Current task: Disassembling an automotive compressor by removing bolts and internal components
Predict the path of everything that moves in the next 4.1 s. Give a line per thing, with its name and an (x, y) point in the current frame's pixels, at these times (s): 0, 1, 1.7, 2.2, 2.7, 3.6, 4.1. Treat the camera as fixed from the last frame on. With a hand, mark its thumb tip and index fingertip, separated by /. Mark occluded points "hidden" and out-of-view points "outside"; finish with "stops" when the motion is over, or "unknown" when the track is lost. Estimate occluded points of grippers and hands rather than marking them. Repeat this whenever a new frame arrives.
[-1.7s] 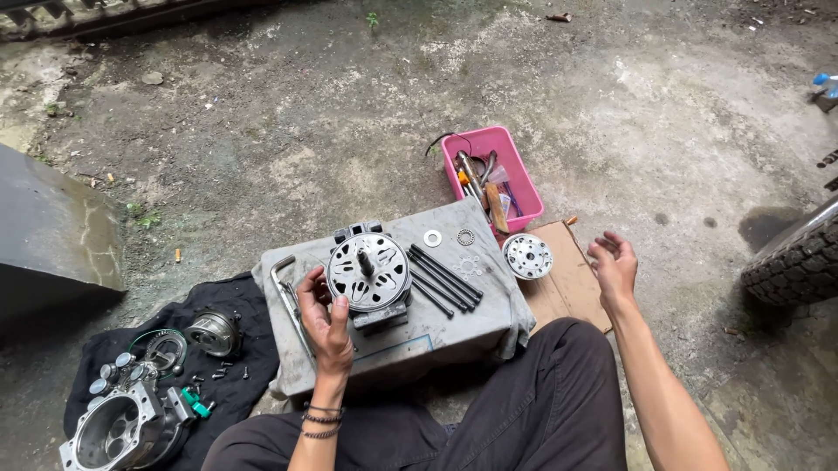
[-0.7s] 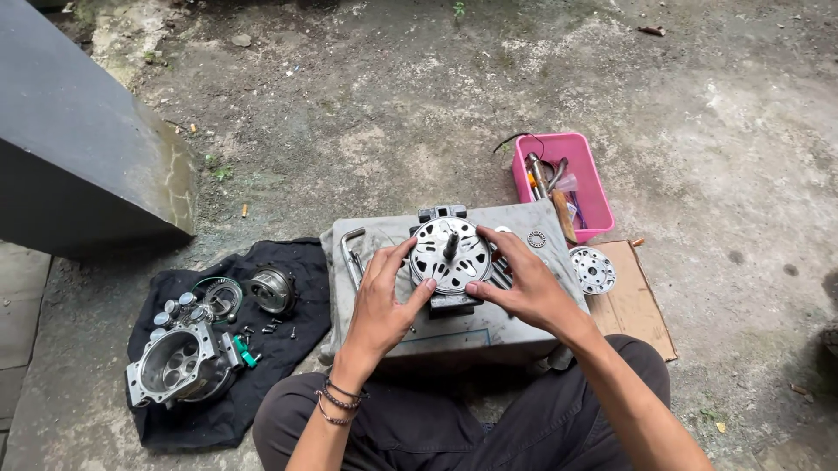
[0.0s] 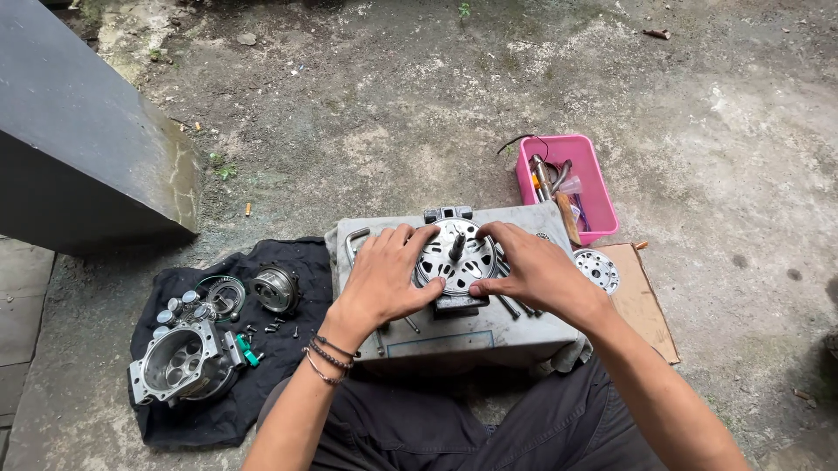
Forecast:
thin perforated metal valve plate: (454, 258) (454, 256) (454, 255) (456, 254) (456, 250) (482, 229) (551, 181)
left hand: (440, 281)/(435, 229) (446, 291)/(435, 230) (448, 298)/(434, 223) (455, 298)/(441, 229) (424, 235)/(430, 226) (448, 200)/(454, 196) (451, 203)/(461, 197)
right hand: (470, 293)/(481, 237) (477, 293)/(478, 227) (476, 293)/(478, 227) (472, 279)/(473, 225) (476, 235)/(469, 219) (506, 213)/(497, 197) (574, 180)/(568, 169)

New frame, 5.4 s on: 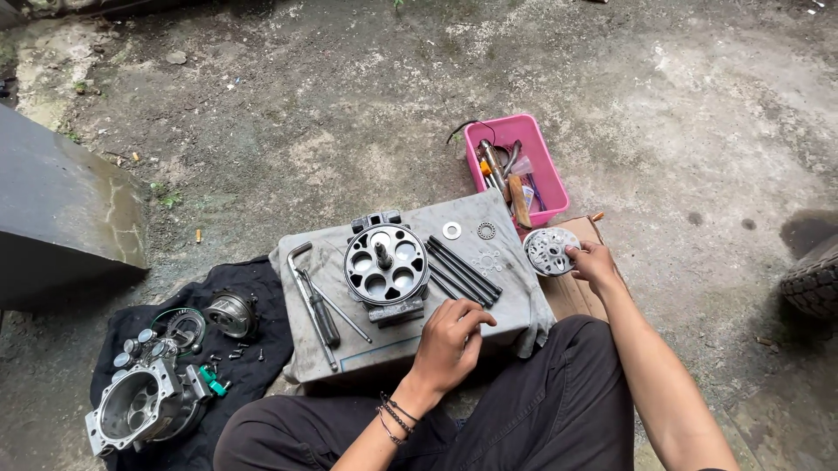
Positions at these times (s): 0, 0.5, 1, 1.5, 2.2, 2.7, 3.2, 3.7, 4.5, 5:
bunch of long black bolts: (461, 273) (461, 273) (461, 273) (446, 274) (442, 273) (443, 271) (439, 271) (440, 273) (439, 277) (483, 274)
left hand: (475, 333)/(489, 324) (465, 327)/(471, 317) (471, 327)/(453, 291) (484, 318)/(441, 290) (481, 314)/(448, 279) (480, 323)/(444, 282) (476, 333)/(438, 283) (477, 332)/(441, 279) (474, 333)/(439, 280) (485, 322)/(475, 272)
right hand: (569, 248)/(567, 249) (579, 235)/(584, 233) (457, 268)/(462, 252) (453, 272)/(460, 262) (452, 276)/(461, 265) (450, 277)/(459, 267) (446, 278)/(454, 269) (445, 279)/(456, 277) (443, 279)/(455, 280) (476, 267)/(475, 272)

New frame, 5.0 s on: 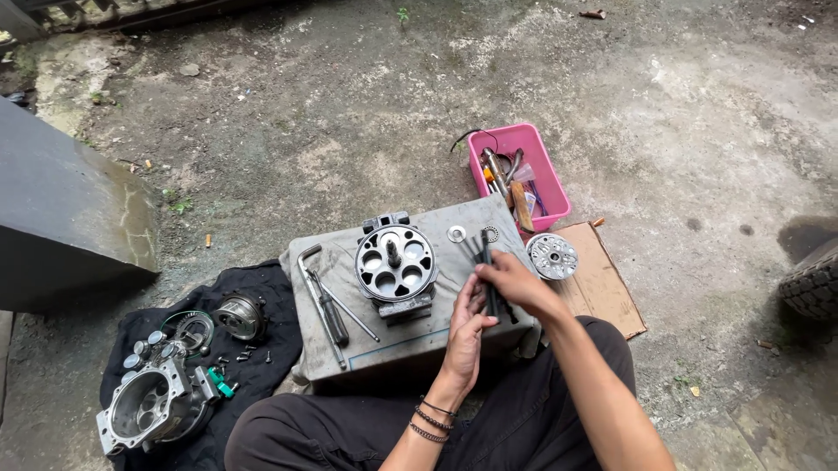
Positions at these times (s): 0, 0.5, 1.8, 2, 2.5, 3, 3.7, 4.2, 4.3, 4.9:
bunch of long black bolts: (488, 275) (611, 254) (604, 261) (598, 256) (584, 267) (592, 261) (573, 264) (574, 262) (574, 261) (576, 279)
left hand: (489, 323)/(479, 275) (506, 318)/(502, 287) (494, 310)/(498, 287) (495, 310)/(497, 288) (496, 309)/(498, 288) (624, 296)/(630, 279) (588, 298)/(566, 285) (594, 292)/(570, 285) (595, 292)/(570, 287) (617, 294)/(597, 282)
right hand: (480, 271)/(478, 276) (606, 248)/(607, 246) (599, 260)/(601, 256) (593, 261)/(594, 252) (584, 273)/(585, 264) (576, 275)/(587, 267) (574, 277)/(582, 274) (576, 277)/(580, 276) (578, 278)/(581, 277) (578, 290)/(578, 284)

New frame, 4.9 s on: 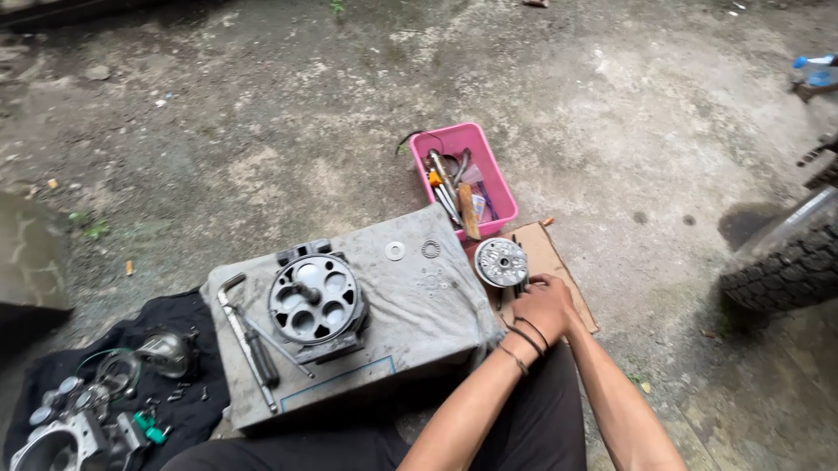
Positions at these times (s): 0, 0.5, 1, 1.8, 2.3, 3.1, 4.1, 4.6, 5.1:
bunch of long black bolts: (522, 283) (511, 299) stops
grey compressor body with shaft: (317, 301) (317, 301) (317, 301) (314, 293) (318, 289) (318, 281) (316, 288) (315, 294) (299, 323)
left hand: (557, 302)/(538, 289) (466, 402)/(484, 380) (331, 360)/(251, 287) (328, 364)/(293, 240) (323, 348)/(306, 248) (320, 332)/(310, 239) (272, 232)/(293, 230) (309, 255)/(303, 262) (286, 284)/(283, 285)
right hand: (526, 291)/(528, 284) (540, 285)/(543, 280) (499, 253)/(502, 255) (317, 358)/(345, 276) (313, 356)/(345, 281) (316, 355)/(347, 273) (324, 343)/(351, 279) (325, 347)/(351, 279) (329, 362)/(346, 283)

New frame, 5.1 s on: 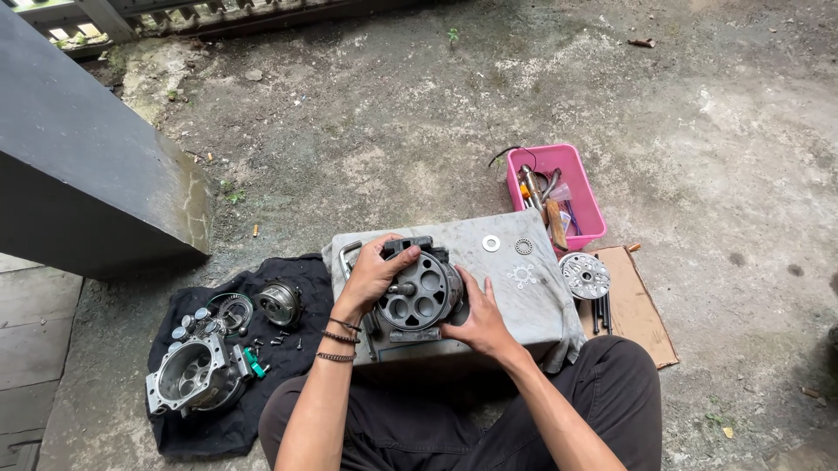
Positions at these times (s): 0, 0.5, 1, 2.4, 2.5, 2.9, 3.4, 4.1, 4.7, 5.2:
grey compressor body with shaft: (418, 289) (418, 289) (414, 287) (433, 270) (433, 271) (435, 270) (429, 274) (408, 289) (399, 301) (410, 299)
left hand: (425, 248)/(416, 252) (422, 246)/(415, 248) (413, 243)/(411, 246) (439, 231)/(430, 241) (439, 230)/(429, 240) (438, 229)/(430, 238) (438, 240)/(428, 239) (396, 249)/(397, 244) (379, 257)/(385, 257) (368, 254)/(381, 256)
right hand: (434, 330)/(454, 266) (435, 328)/(454, 266) (436, 327)/(455, 268) (421, 316)/(456, 251) (422, 317)/(458, 253) (423, 314)/(456, 255) (419, 321)/(453, 265) (419, 336)/(451, 262) (410, 340)/(443, 263) (429, 333)/(459, 268)

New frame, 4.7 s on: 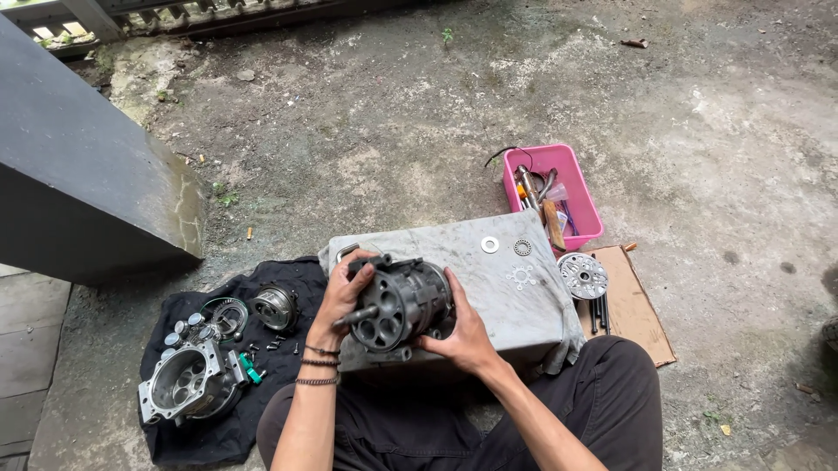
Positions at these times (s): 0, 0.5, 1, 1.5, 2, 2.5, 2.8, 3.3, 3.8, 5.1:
grey compressor body with shaft: (399, 305) (410, 302) (424, 287) (425, 281) (434, 273) (430, 273) (431, 274) (438, 281) (442, 287) (497, 286)
left hand: (379, 260)/(384, 260) (367, 258)/(380, 259) (369, 243)/(382, 237) (399, 270)/(356, 229) (422, 292)/(353, 244) (408, 281)/(357, 237) (411, 275)/(358, 233) (415, 264)/(370, 235) (410, 273)/(423, 279) (411, 286)/(420, 275)
right hand: (410, 344)/(443, 265) (430, 336)/(459, 270) (457, 314)/(477, 265) (455, 300)/(471, 256) (440, 300)/(471, 248) (438, 330)/(463, 249) (436, 326)/(461, 250) (437, 334)/(468, 256) (451, 327)/(468, 245) (527, 317)/(530, 251)

